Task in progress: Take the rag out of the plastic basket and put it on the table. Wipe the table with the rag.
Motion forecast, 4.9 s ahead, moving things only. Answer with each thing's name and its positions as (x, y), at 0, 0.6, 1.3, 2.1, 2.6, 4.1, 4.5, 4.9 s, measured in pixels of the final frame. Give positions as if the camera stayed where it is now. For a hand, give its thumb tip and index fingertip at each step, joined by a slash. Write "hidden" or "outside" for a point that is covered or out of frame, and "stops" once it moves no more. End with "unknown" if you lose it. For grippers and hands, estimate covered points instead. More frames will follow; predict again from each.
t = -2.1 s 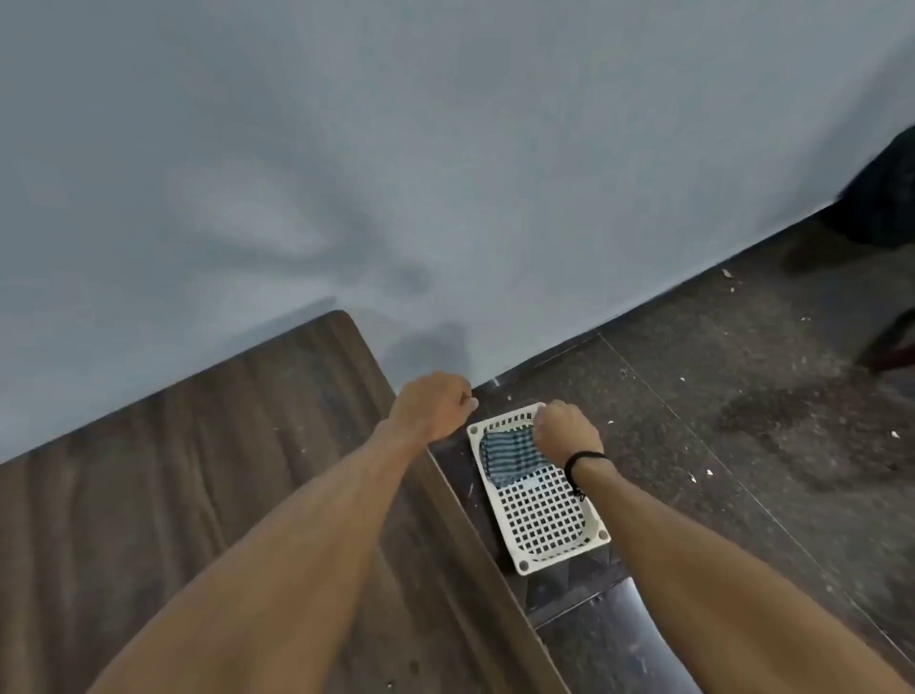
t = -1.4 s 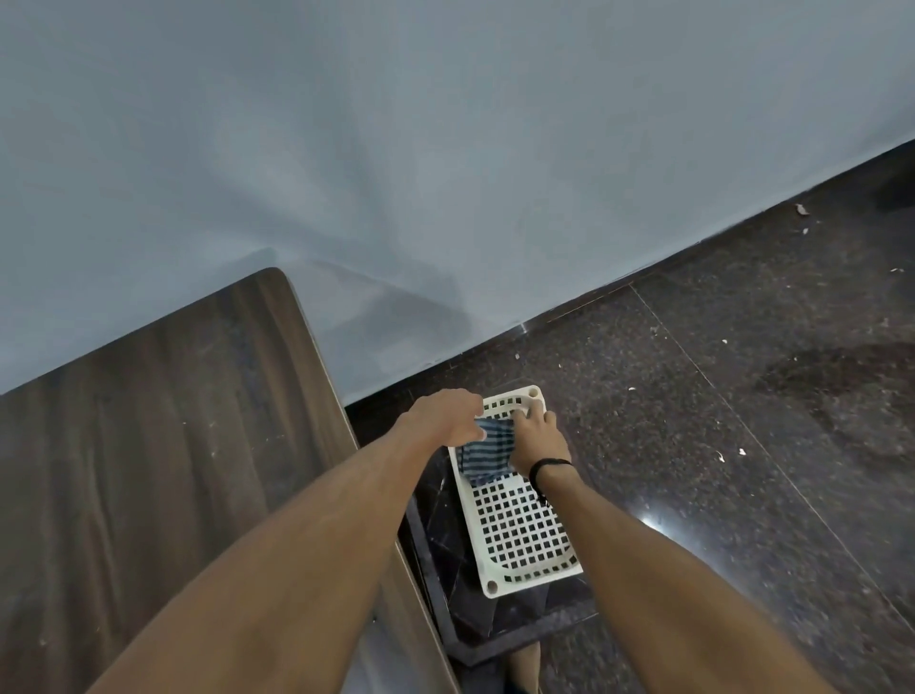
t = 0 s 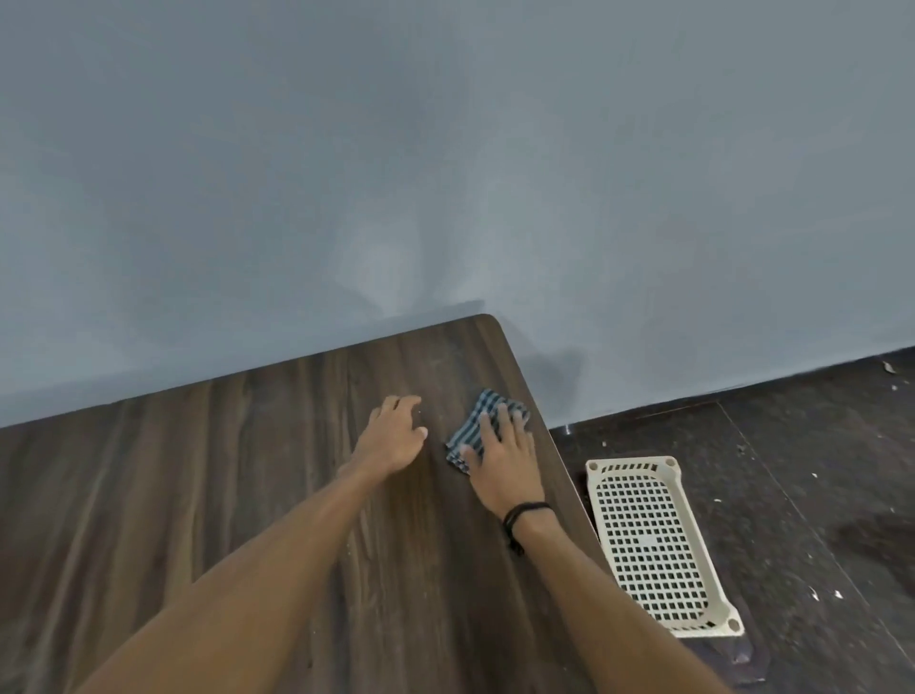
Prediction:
blue checkered rag: (485, 428) (500, 396) (489, 355) (467, 346) (481, 332) (477, 331) (477, 341) (491, 380)
left hand: (423, 427)/(417, 396) (418, 470)/(402, 395) (430, 453)/(421, 370) stops
right hand: (469, 442)/(486, 409) (486, 400)/(497, 377) (472, 360)/(479, 333) (458, 353)/(462, 325) (468, 337)/(476, 313) (469, 336)/(473, 312) (461, 351)/(466, 324) (483, 391)/(485, 361)

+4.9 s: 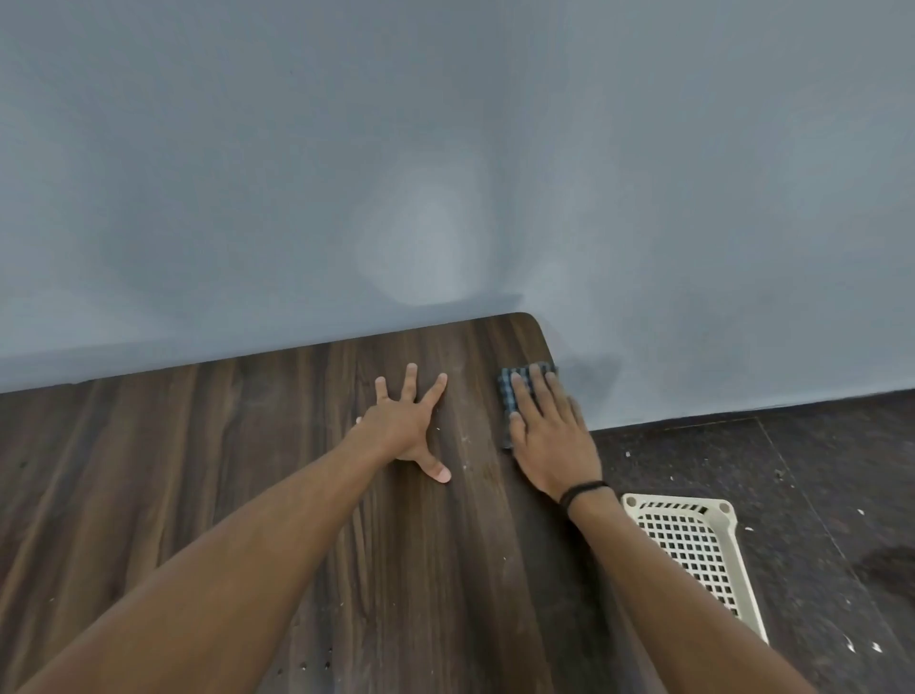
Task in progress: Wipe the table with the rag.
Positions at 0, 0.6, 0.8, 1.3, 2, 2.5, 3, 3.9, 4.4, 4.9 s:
blue checkered rag: (528, 399) (544, 444) (537, 453) (539, 501) (566, 526) (582, 582) (612, 581) outside outside outside
left hand: (443, 481)/(441, 376) (445, 479)/(438, 379) (456, 531)/(444, 415) (451, 541)/(443, 418) (461, 591)/(448, 449) (458, 589)/(445, 450) (464, 624)/(439, 475) outside/(445, 534) outside/(432, 595) outside/(427, 616)
right hand: (517, 412)/(520, 373) (532, 458)/(537, 411) (529, 471)/(533, 423) (531, 522)/(539, 467) (553, 556)/(562, 495) (556, 615)/(576, 552) (580, 609)/(599, 546) outside outside outside

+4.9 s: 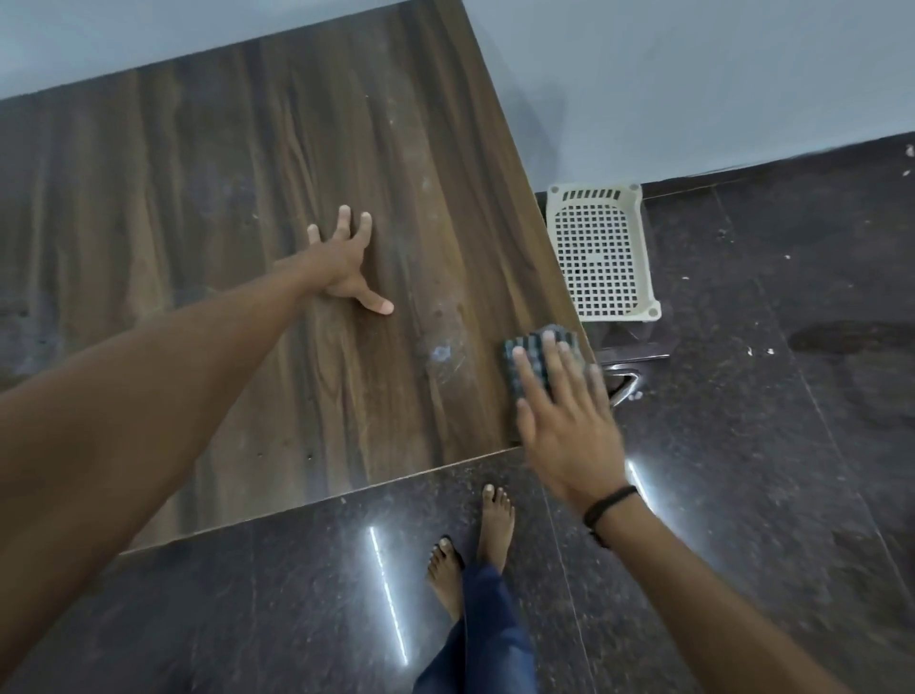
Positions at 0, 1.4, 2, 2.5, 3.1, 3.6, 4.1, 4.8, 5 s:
blue checkered rag: (543, 369) (476, 314) (488, 240) (442, 203) (446, 133) (423, 112) (376, 113) (382, 73) (394, 54)
left hand: (395, 314)/(365, 217) (343, 320)/(325, 221) (321, 333)/(310, 225) (319, 333)/(310, 224) (316, 278)/(291, 179) (338, 233)/(318, 141) (314, 195)/(298, 112) (304, 180)/(287, 97) (303, 183)/(287, 99)
right hand: (525, 402)/(526, 350) (484, 345)/(461, 302) (471, 260)/(466, 218) (440, 228)/(422, 191) (426, 156)/(421, 123) (410, 127)/(402, 95) (374, 133)/(360, 103) (364, 94)/(363, 62) (379, 66)/(378, 36)

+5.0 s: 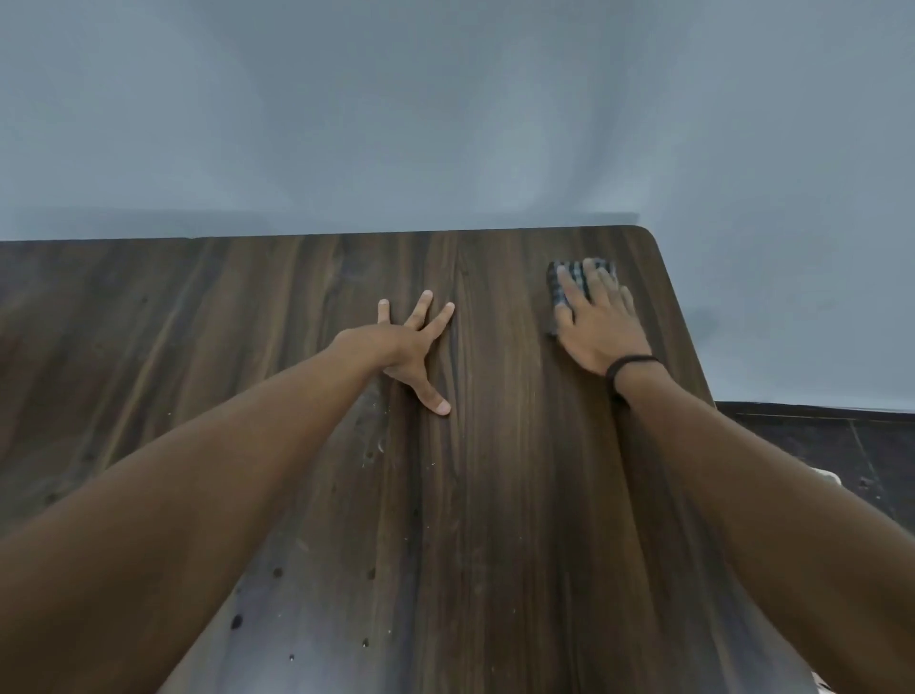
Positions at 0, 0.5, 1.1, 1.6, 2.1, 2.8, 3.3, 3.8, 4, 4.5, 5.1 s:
blue checkered rag: (580, 291) (566, 273) (573, 241) (563, 240) (549, 243) (518, 276) (499, 246) (490, 266) (473, 292) (477, 336) (531, 331)
left hand: (444, 420)/(446, 308) (448, 415)/(447, 304) (445, 413)/(451, 297) (443, 414)/(450, 296) (443, 414)/(450, 297) (393, 392)/(391, 287) (394, 395)/(394, 287) (393, 396)/(394, 288) (392, 396)/(395, 289) (393, 392)/(394, 286) (399, 442)/(396, 332)
right hand: (561, 301)/(563, 266) (550, 286)/(546, 253) (555, 251)/(561, 220) (546, 252)/(548, 220) (530, 255)/(534, 223) (512, 293)/(500, 261) (485, 256)/(478, 225) (479, 282)/(470, 253) (464, 308)/(455, 275) (470, 355)/(460, 315) (511, 354)/(507, 313)

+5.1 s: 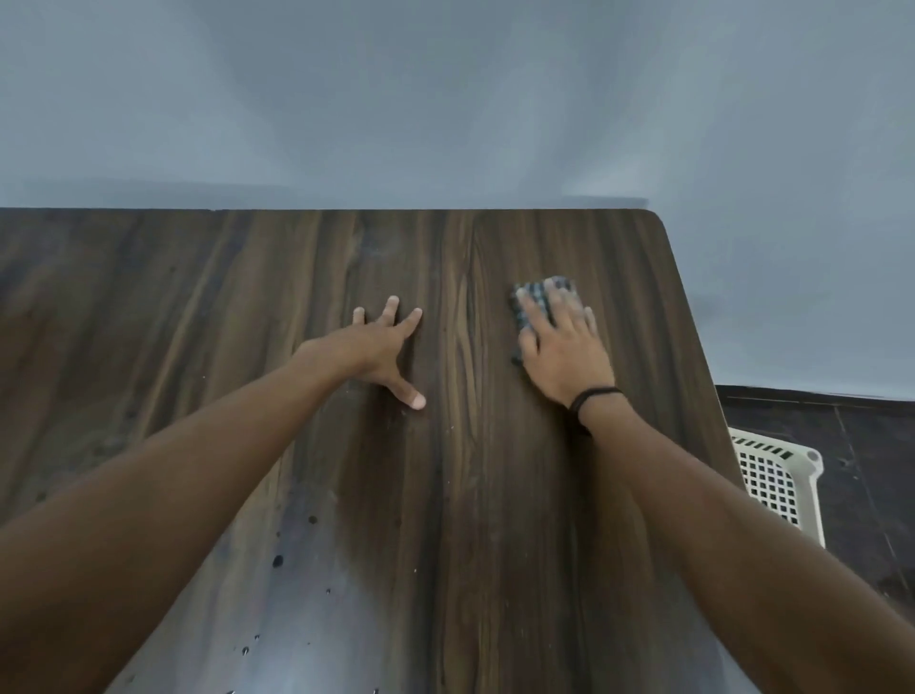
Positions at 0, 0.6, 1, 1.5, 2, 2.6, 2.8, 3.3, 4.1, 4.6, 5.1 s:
blue checkered rag: (545, 310) (537, 336) (541, 366) (524, 405) (502, 499) (523, 494) (504, 529) (537, 571) (577, 632) outside (573, 689)
left hand: (420, 409)/(416, 308) (416, 443)/(410, 329) (417, 439)/(412, 324) (433, 498)/(420, 370) (433, 497)/(418, 369) (386, 612)/(394, 451) (385, 613)/(393, 451) (392, 661)/(391, 490) (387, 687)/(387, 508) outside/(363, 544) outside/(361, 543)
right hand: (525, 331)/(522, 293) (515, 356)/(516, 314) (532, 391)/(522, 346) (515, 435)/(501, 385) (495, 546)/(473, 487) (522, 537)/(498, 478) (500, 577)/(479, 514) (516, 615)/(511, 540) (549, 683)/(542, 599) outside/(564, 684) outside/(541, 649)

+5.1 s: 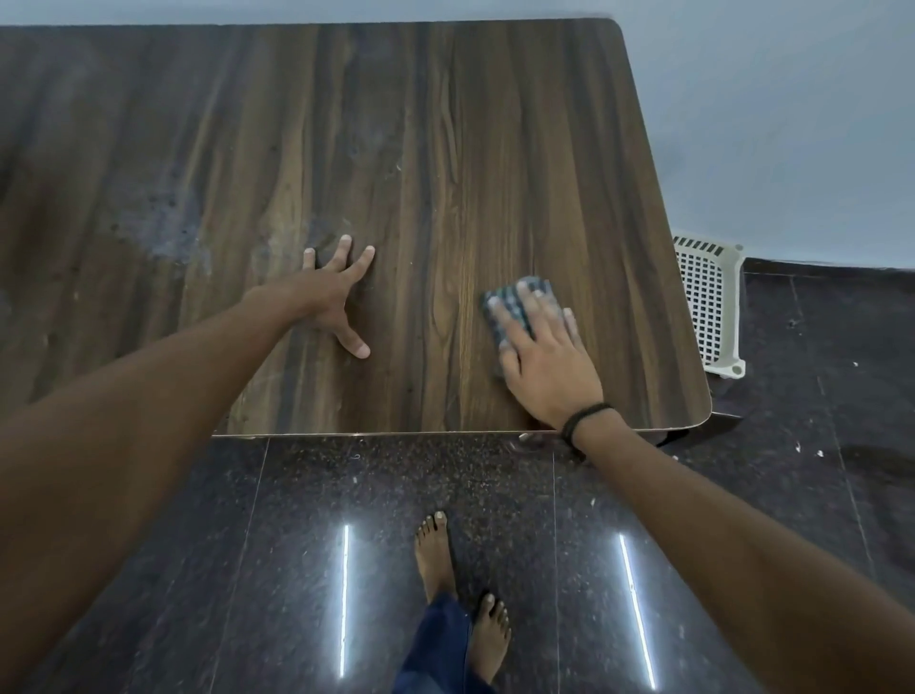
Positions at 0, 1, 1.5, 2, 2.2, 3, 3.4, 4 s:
blue checkered rag: (520, 315) (418, 347) (423, 334) (419, 348) (454, 336) (442, 248) (418, 238) (399, 238)
left hand: (363, 362)/(367, 251) (363, 362)/(365, 251) (364, 363)/(367, 254) (336, 345)/(336, 238) (337, 345)/(335, 238) (337, 342)/(336, 236) (341, 281)/(331, 183) (342, 274)/(332, 178)
right hand: (508, 342)/(499, 298) (418, 383)/(399, 341) (414, 366)/(403, 321) (413, 387)/(400, 342) (438, 365)/(437, 319) (426, 270)/(425, 231) (403, 263)/(402, 227) (389, 264)/(383, 228)

